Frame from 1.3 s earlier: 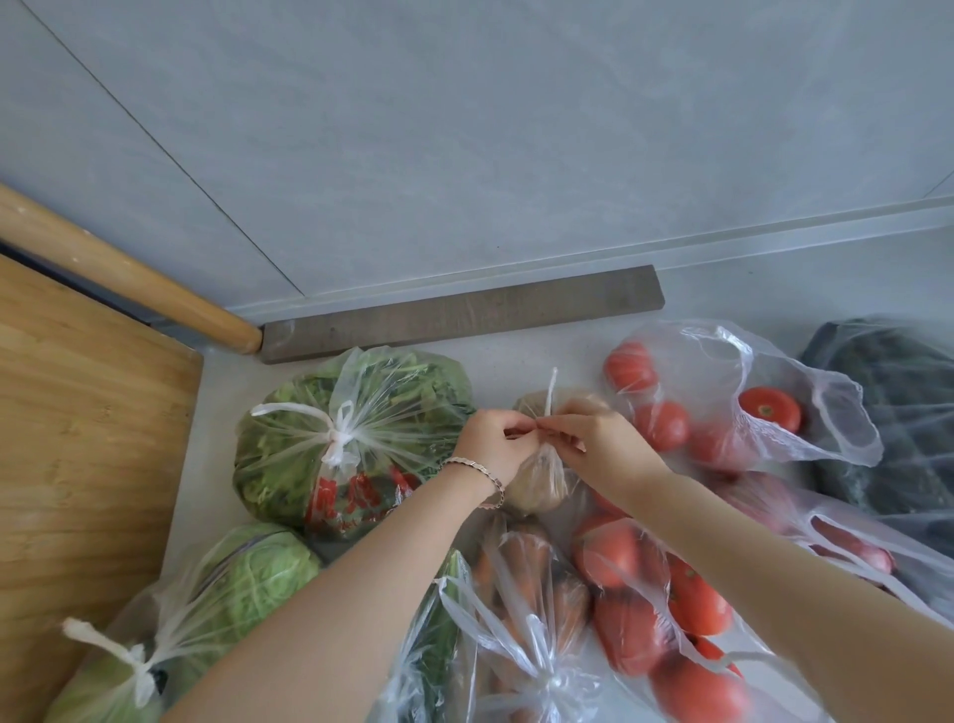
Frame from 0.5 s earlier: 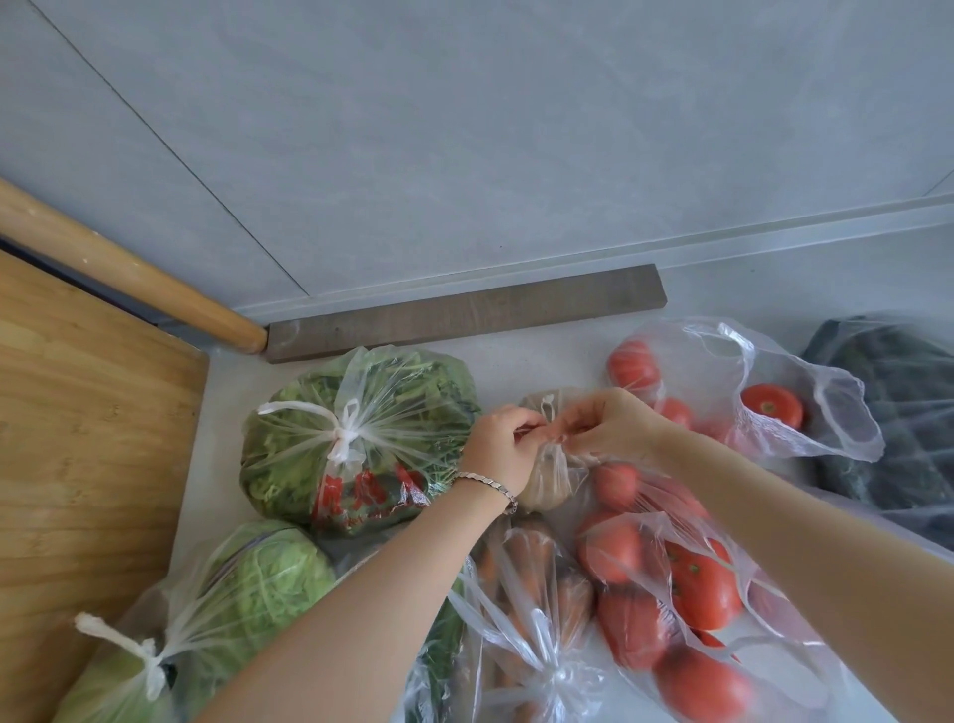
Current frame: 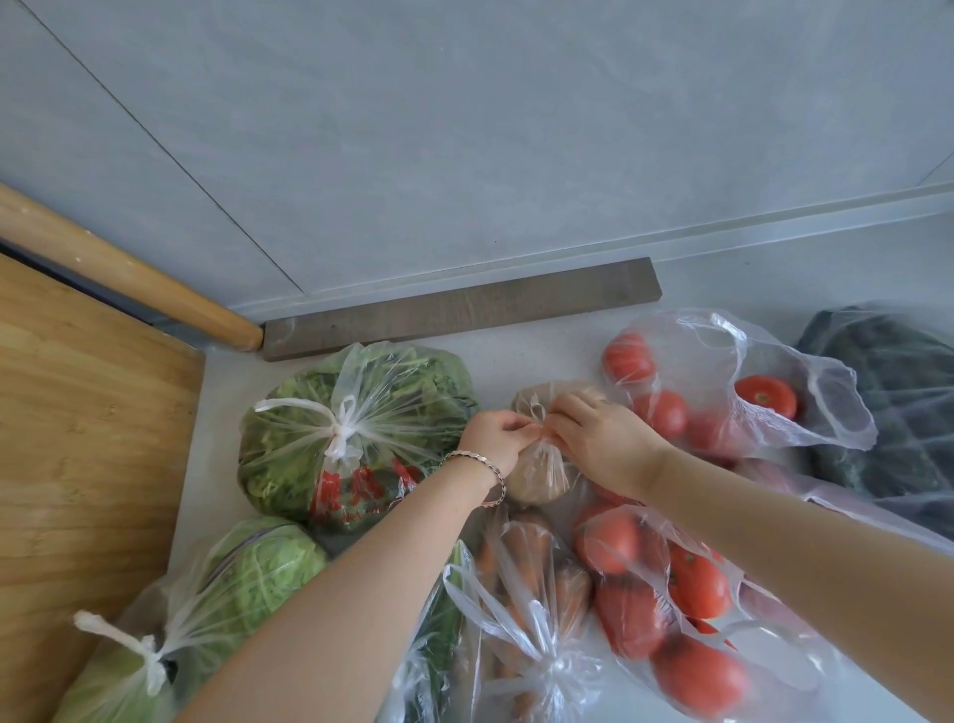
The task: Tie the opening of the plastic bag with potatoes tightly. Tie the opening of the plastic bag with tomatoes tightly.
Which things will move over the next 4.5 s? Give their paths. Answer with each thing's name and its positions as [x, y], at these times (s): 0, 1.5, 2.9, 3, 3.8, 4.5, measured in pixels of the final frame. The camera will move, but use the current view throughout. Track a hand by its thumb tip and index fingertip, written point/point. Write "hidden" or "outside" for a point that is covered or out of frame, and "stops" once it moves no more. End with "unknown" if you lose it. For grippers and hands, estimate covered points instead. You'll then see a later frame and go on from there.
plastic bag of potatoes: [546, 450] [565, 468] stops
plastic bag full of tomatoes: [663, 593] [721, 646] outside outside outside outside
left hand: [541, 425]/[541, 427] [732, 492]/[715, 500] [767, 722]/outside [740, 712]/outside [730, 641]/[763, 612] [776, 677]/[775, 665]
right hand: [562, 443]/[559, 440] [891, 594]/[882, 653] [911, 687]/outside [889, 694]/outside [868, 628]/[854, 685] [787, 701]/[787, 708]

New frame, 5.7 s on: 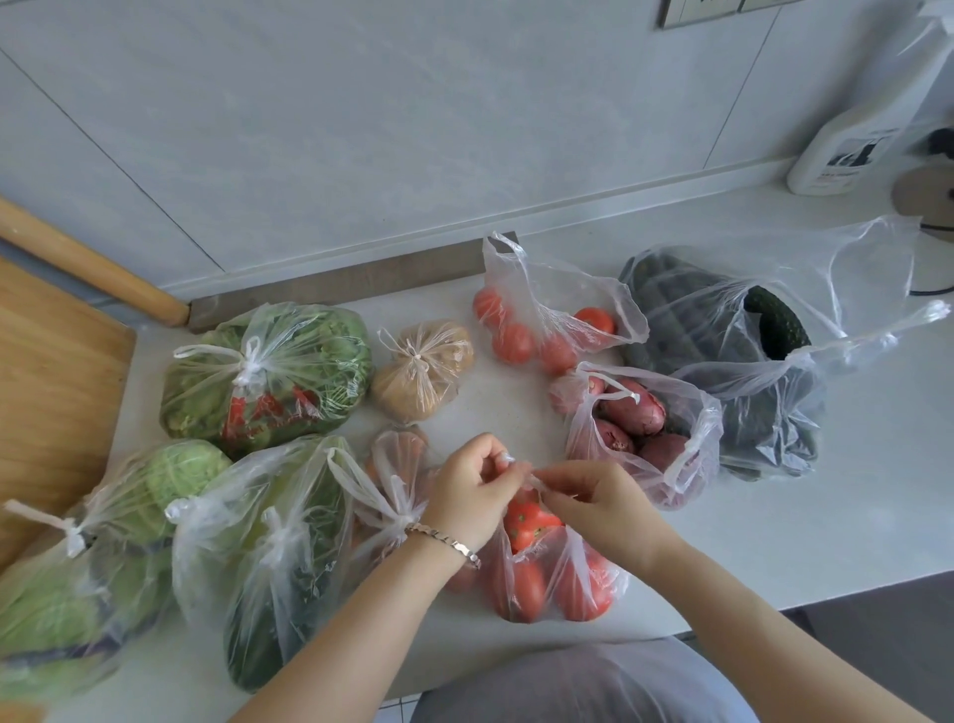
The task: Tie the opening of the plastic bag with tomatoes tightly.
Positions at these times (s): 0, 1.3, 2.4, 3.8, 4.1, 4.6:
left hand: [532, 464]/[505, 477] [466, 496]/[442, 518] [557, 498]/[552, 490] [531, 501]/[519, 483] [513, 502]/[518, 493] [549, 517]/[540, 513]
right hand: [542, 493]/[518, 486] [633, 528]/[641, 538] [546, 455]/[540, 481] [539, 497]/[532, 513] [551, 496]/[544, 514] [552, 501]/[545, 520]

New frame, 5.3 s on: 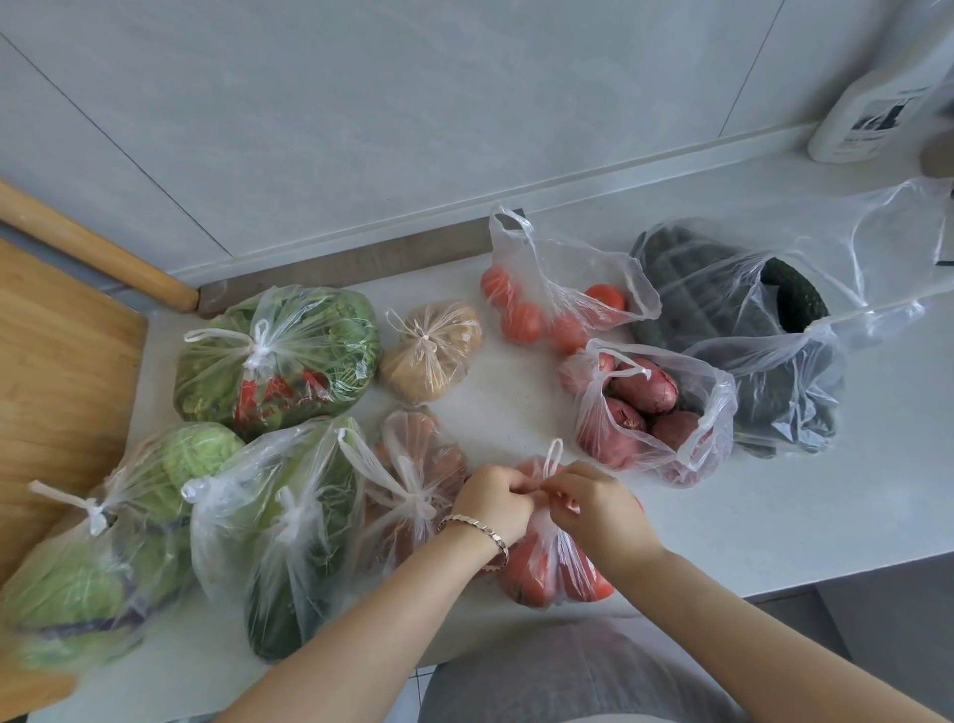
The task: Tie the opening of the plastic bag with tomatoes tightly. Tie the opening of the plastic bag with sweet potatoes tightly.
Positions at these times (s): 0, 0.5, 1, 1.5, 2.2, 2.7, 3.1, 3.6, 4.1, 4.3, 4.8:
plastic bag of sweet potatoes: [648, 408] [648, 408] [648, 408] [648, 408] [638, 405] [588, 402] [586, 397] [586, 408] [575, 412] [586, 410] [575, 412]
left hand: [547, 492]/[546, 493] [540, 478]/[534, 490] [544, 488]/[543, 496] [523, 465]/[529, 473] [556, 296]/[552, 303] [506, 344]/[521, 377] [547, 343]/[547, 356] [557, 348]/[569, 317] [576, 354]/[564, 354] [586, 363]/[579, 377] [557, 342]/[560, 356]
right hand: [554, 509]/[537, 500] [551, 500]/[555, 498] [543, 495]/[549, 503] [555, 495]/[556, 498] [704, 494]/[740, 457] [654, 360]/[672, 367] [663, 338]/[610, 344] [603, 318]/[591, 324] [569, 354]/[556, 362] [596, 335]/[593, 353] [566, 379]/[553, 357]

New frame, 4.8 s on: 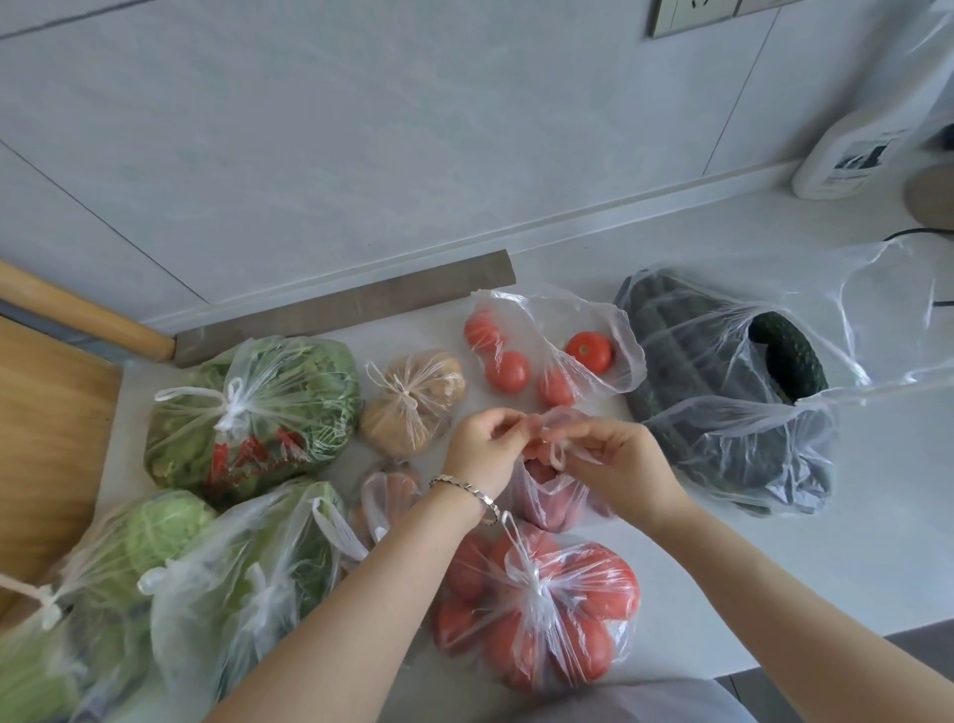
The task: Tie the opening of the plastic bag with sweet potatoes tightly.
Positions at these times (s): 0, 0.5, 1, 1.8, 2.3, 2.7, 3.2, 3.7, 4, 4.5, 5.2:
left hand: [539, 411]/[543, 424] [558, 421]/[540, 449] [479, 429]/[462, 450] [570, 410]/[568, 411] [504, 410]/[521, 425] [553, 384]/[567, 391] [534, 415]/[517, 414] [544, 439]/[552, 434] [559, 441]/[555, 445] [558, 446]/[550, 452] [548, 438]/[544, 442]
right hand: [549, 453]/[534, 432] [576, 412]/[557, 427] [659, 453]/[663, 476] [582, 416]/[576, 401] [565, 441]/[563, 465] [551, 441]/[567, 464] [542, 432]/[549, 457] [563, 437]/[553, 443] [560, 436]/[557, 439] [555, 453]/[543, 448] [559, 459]/[555, 451]

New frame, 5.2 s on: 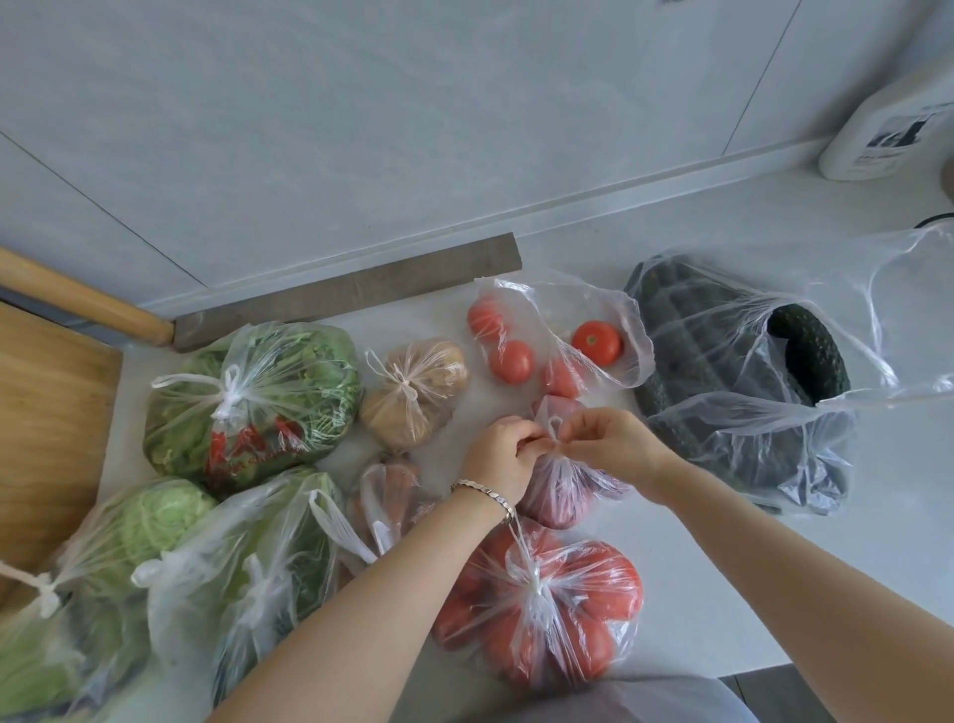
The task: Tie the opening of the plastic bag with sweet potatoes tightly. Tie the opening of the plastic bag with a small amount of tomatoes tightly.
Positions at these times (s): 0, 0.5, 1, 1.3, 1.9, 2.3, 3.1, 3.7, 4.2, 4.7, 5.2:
plastic bag with a few tomatoes: [556, 338] [556, 338] [556, 338] [558, 341] [530, 337] [541, 348] [551, 350] [547, 356] [541, 356] [545, 343] [544, 362]
left hand: [551, 433]/[547, 436] [552, 441]/[547, 458] [526, 411]/[529, 416] [551, 269]/[524, 302] [436, 268]/[443, 280] [458, 281]/[469, 301] [514, 285]/[528, 268] [543, 296]/[527, 303] [530, 297]/[517, 295] [519, 275]/[521, 280] [446, 345]/[422, 357]
right hand: [561, 455]/[558, 447] [556, 451]/[566, 458] [565, 453]/[571, 456] [618, 346]/[659, 340] [609, 320]/[646, 350] [657, 310]/[663, 292] [575, 262]/[546, 251] [554, 279]/[544, 290] [542, 312]/[526, 302] [564, 260]/[546, 282] [627, 365]/[638, 373]

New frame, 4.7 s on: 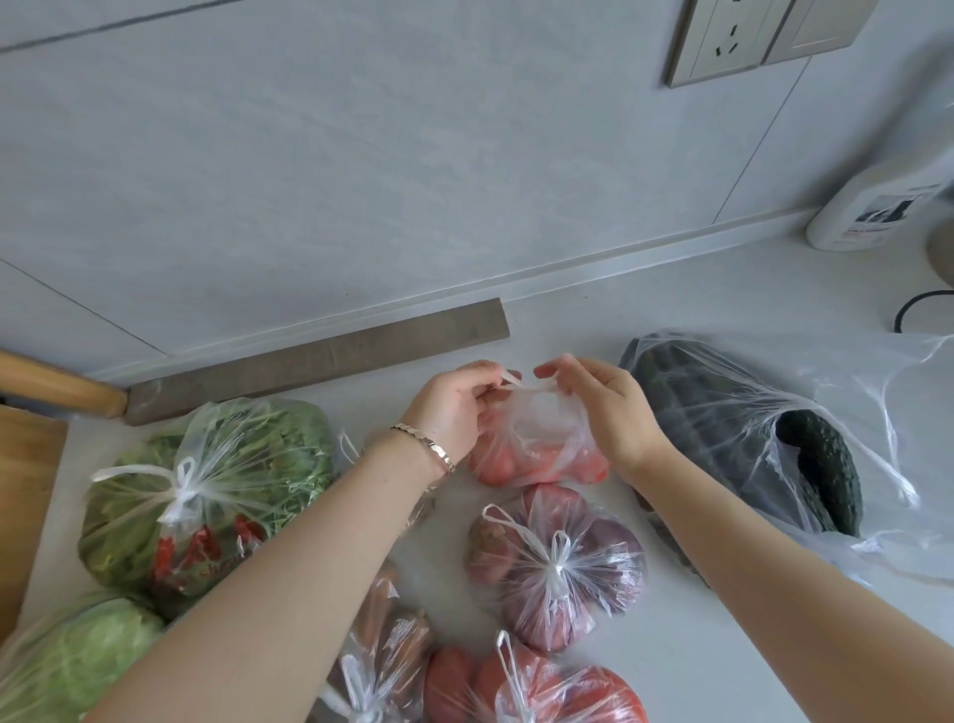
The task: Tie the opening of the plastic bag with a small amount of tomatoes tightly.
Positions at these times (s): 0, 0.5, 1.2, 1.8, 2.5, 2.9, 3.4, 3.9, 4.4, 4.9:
left hand: [508, 372]/[511, 383] [427, 429]/[402, 443] [519, 410]/[530, 369] [504, 405]/[510, 362] [539, 386]/[525, 351] [544, 373]/[551, 370] [526, 414]/[525, 412] [526, 410]/[514, 407] [525, 423]/[514, 421] [517, 424]/[516, 420]
right hand: [557, 358]/[539, 380] [624, 455]/[637, 471] [553, 395]/[537, 370] [574, 395]/[561, 376] [541, 412]/[528, 420] [512, 434]/[532, 453] [539, 409]/[533, 419] [527, 412]/[528, 391] [529, 426]/[524, 419] [541, 436]/[510, 428]

